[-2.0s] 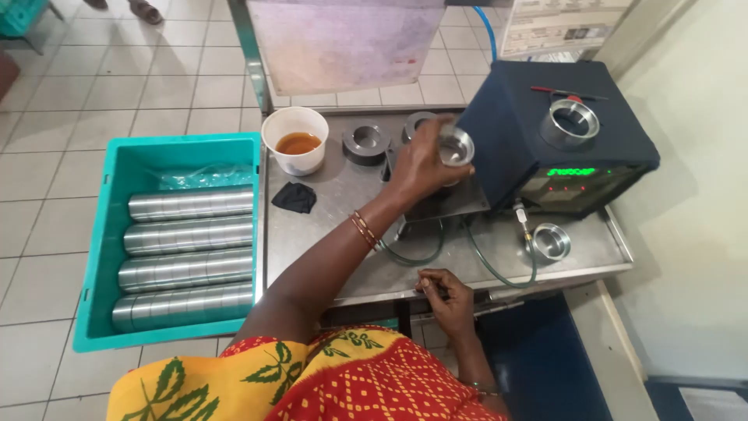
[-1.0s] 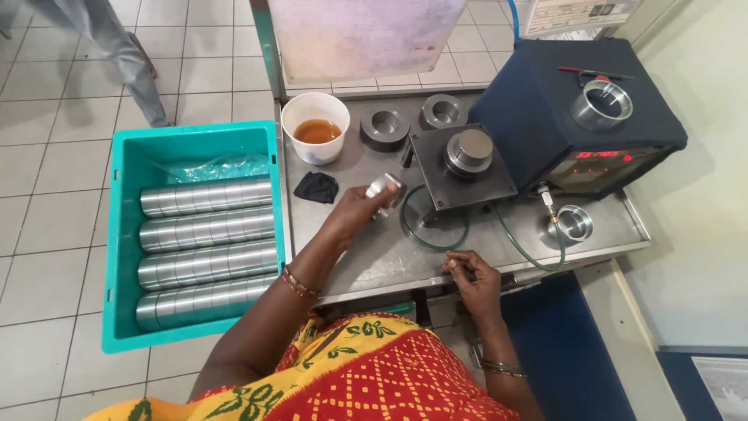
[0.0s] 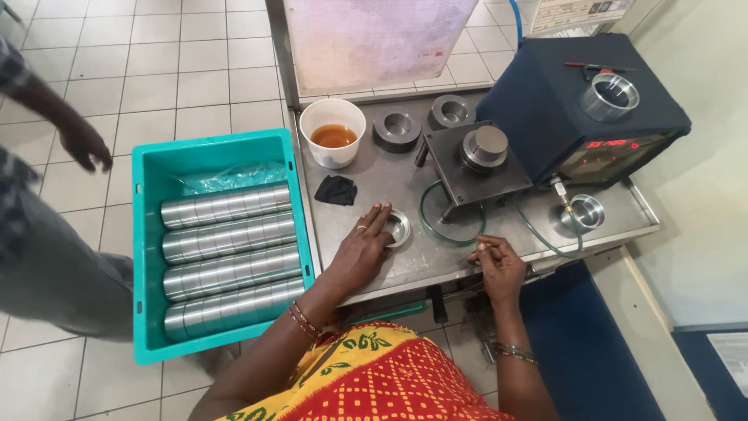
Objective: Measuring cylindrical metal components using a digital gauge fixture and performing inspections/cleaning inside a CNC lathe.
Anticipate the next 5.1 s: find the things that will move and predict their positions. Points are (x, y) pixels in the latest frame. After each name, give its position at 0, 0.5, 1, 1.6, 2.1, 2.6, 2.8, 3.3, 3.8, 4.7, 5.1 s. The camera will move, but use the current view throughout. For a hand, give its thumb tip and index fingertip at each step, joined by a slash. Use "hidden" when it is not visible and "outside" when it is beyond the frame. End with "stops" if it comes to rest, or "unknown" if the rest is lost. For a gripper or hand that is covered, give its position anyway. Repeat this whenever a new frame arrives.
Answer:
shiny machined metal ring: (394, 228) (390, 228) (390, 228) (390, 228) (390, 228) (390, 228) (390, 228) (390, 228) (398, 224) (513, 133) (493, 129)
left hand: (388, 253)/(389, 242) (386, 262)/(387, 240) (386, 262)/(386, 241) (384, 262)/(386, 241) (383, 262)/(385, 241) (353, 225)/(333, 197) (245, 166)/(150, 183) (355, 199)/(337, 151) (415, 243)/(395, 205) (425, 237)/(433, 239) (426, 226)/(422, 222)
right hand: (478, 245)/(476, 239) (487, 229)/(479, 234) (482, 229)/(479, 233) (480, 230)/(477, 233) (480, 231)/(477, 233) (480, 231)/(479, 234) (479, 232)/(478, 237) (475, 235)/(475, 238) (448, 252)/(449, 246) (483, 147)/(525, 106) (468, 136)/(509, 101)

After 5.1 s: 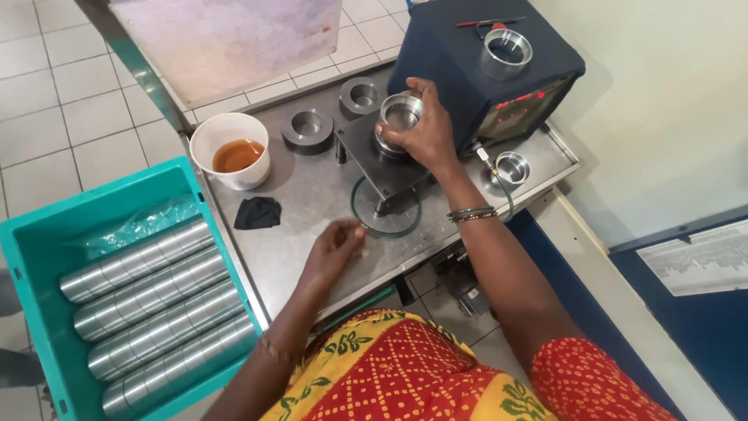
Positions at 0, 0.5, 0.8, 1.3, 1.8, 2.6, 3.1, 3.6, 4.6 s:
shiny machined metal ring: (401, 115) (400, 115) (396, 116) (395, 116) (394, 117) (406, 118) (406, 118) (408, 118) (306, 256)
left hand: (361, 231)/(358, 225) (379, 163)/(379, 164) (378, 161)/(380, 162) (374, 162)/(377, 163) (375, 161)/(376, 163) (374, 165)/(375, 164) (407, 135)/(367, 93) (427, 144)/(395, 81) (321, 286)/(305, 271)
right hand: (379, 127)/(410, 81) (376, 123)/(412, 89) (371, 132)/(407, 93) (378, 136)/(398, 85) (374, 134)/(402, 82) (394, 173)/(394, 163) (410, 229)/(404, 235) (412, 229)/(406, 235) (428, 290)/(420, 291)

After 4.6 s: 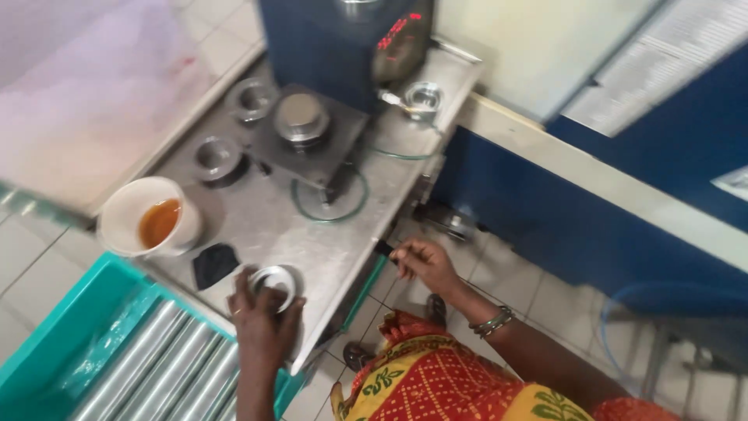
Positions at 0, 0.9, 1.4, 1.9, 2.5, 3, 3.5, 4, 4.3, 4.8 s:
blue sliding lathe door: (684, 111) (684, 111) (684, 111) (684, 111) outside outside outside (685, 34) (692, 12) outside
left hand: (303, 305)/(282, 300) (701, 284)/(700, 261) outside outside outside outside (743, 131)/(734, 118) (689, 90)/(679, 75) (697, 83)/(686, 72) outside
right hand: (402, 253)/(395, 258) outside outside outside outside outside outside outside outside outside

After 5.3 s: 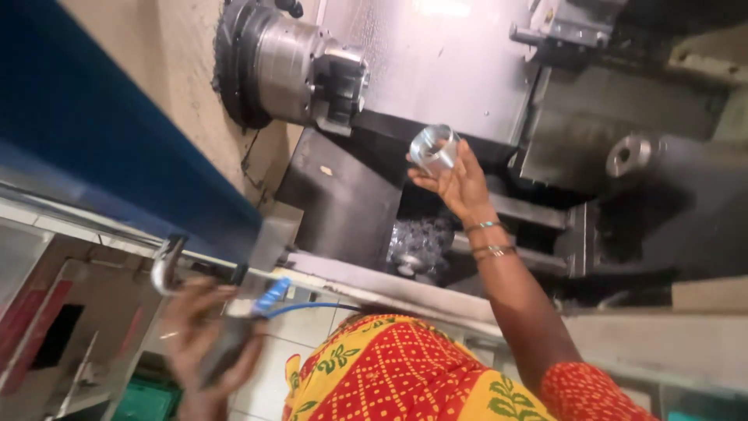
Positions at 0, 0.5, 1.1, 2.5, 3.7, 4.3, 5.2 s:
air blow gun with blue hose: (230, 343) (187, 270) (176, 282) (177, 280) (423, 143) (424, 127) (413, 137)
shiny metal ring blank: (434, 150) (393, 46) (391, 37) (420, 32) (511, 263) (522, 290) (512, 268)
shiny machined metal ring: (362, 89) (362, 89) (364, 82) (379, 90) (459, 287) (466, 308) (461, 292)
left hand: (265, 320)/(244, 321) (209, 247)/(183, 244) (199, 260)/(176, 254) (210, 268)/(185, 258) (446, 171)/(414, 151) (447, 158)/(411, 136) (436, 162)/(400, 143)
right hand: (462, 143)/(431, 140) (423, 37)/(375, 48) (419, 28)/(374, 43) (449, 22)/(403, 37) (545, 260)/(491, 252) (558, 290)/(503, 276) (548, 267)/(495, 259)

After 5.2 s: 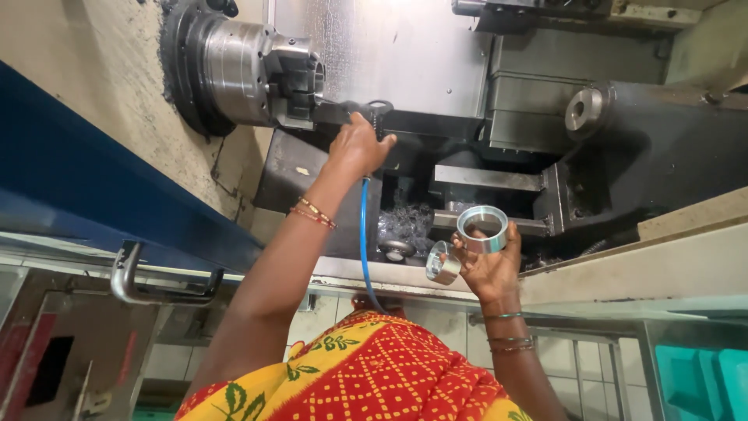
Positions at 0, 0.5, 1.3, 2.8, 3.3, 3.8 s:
air blow gun with blue hose: (368, 117) (349, 135) (238, 285) hidden (198, 277) (285, 185)
shiny metal ring blank: (482, 229) (471, 205) (401, 129) (321, 83) (323, 72) (323, 72)
shiny machined metal ring: (443, 263) (438, 245) (407, 166) (346, 122) (362, 133) (346, 215)
left hand: (395, 138)/(358, 125) (368, 163)/(345, 154) (277, 282)/(257, 264) unknown
right hand: (517, 223)/(468, 224) (503, 199)/(461, 204) (419, 126)/(393, 120) (320, 91)/(330, 80) (360, 94)/(354, 100) (327, 227)/(320, 228)

